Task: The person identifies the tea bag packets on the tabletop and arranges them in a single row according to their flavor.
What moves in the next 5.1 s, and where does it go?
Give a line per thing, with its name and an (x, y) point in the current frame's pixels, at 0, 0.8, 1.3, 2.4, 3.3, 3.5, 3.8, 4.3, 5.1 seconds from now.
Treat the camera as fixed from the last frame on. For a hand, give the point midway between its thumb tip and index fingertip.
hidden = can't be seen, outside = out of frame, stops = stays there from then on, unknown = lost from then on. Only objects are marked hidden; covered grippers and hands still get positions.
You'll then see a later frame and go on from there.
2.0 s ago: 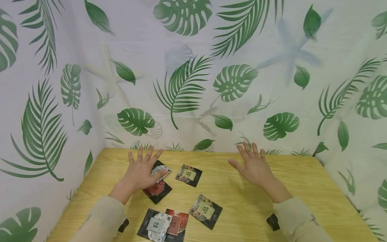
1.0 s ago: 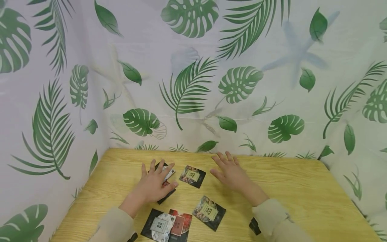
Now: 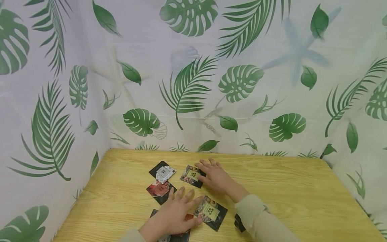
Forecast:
yellow and black tea bag packet: (193, 176) (193, 177) (200, 175) (221, 169) (240, 165) (242, 164) stops
yellow and black tea bag packet: (210, 213) (210, 213) (210, 213) (211, 213) (211, 212) (211, 212) (210, 211) (209, 210) (210, 200)
right hand: (202, 166) (198, 170) (204, 169) (224, 163) (241, 159) (243, 159) stops

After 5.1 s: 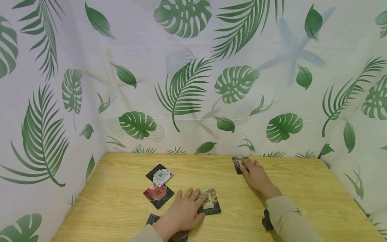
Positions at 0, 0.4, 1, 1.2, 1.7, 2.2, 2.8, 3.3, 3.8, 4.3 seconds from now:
yellow and black tea bag packet: (208, 202) (209, 199) (210, 194) (210, 192) (211, 187) (214, 180) (216, 173) (219, 169) (219, 166) (220, 165)

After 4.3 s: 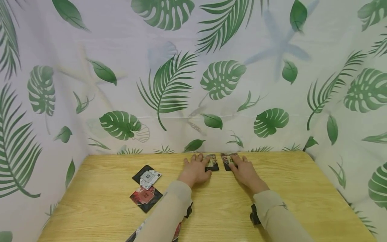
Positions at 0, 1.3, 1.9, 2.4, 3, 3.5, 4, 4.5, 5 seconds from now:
left hand: (216, 159) (206, 162) (189, 165) (169, 165) (158, 169) (156, 170) (151, 171) (158, 170) (159, 169)

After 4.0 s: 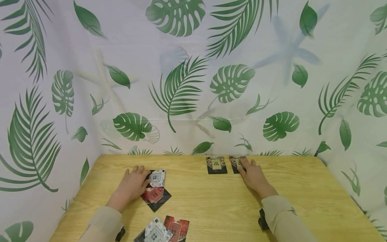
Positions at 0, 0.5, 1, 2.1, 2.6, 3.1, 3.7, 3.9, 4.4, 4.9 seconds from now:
white and black tea bag packet: (154, 178) (158, 177) (161, 177) (169, 175) (177, 173) (179, 173) (182, 171) (183, 170) (186, 168) hidden
left hand: (160, 171) (167, 170) (168, 170) (178, 168) (186, 167) (190, 168) (193, 166) (194, 165) (196, 163) unknown

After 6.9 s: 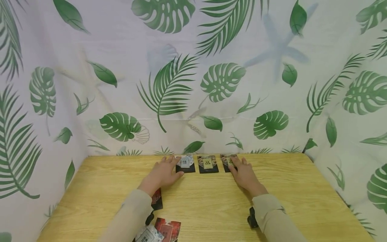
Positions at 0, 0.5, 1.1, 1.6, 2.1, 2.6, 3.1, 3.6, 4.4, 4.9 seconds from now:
white and black tea bag packet: (148, 236) (148, 236) (148, 236) (146, 238) (141, 238) (132, 236) (127, 231) (118, 218) (124, 192) (134, 183)
left hand: (189, 161) (177, 175) (172, 201) (169, 226) (162, 227) (153, 221) (147, 220) (137, 206) (141, 184) (150, 175)

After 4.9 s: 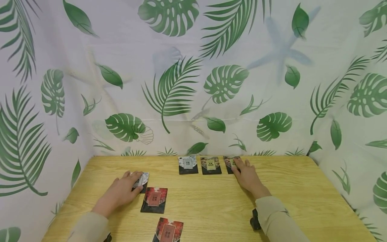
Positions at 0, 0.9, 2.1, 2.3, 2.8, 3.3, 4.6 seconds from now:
white and black tea bag packet: (138, 182) (151, 177) (164, 167) (164, 166) stops
left hand: (153, 175) (165, 169) (176, 161) unknown

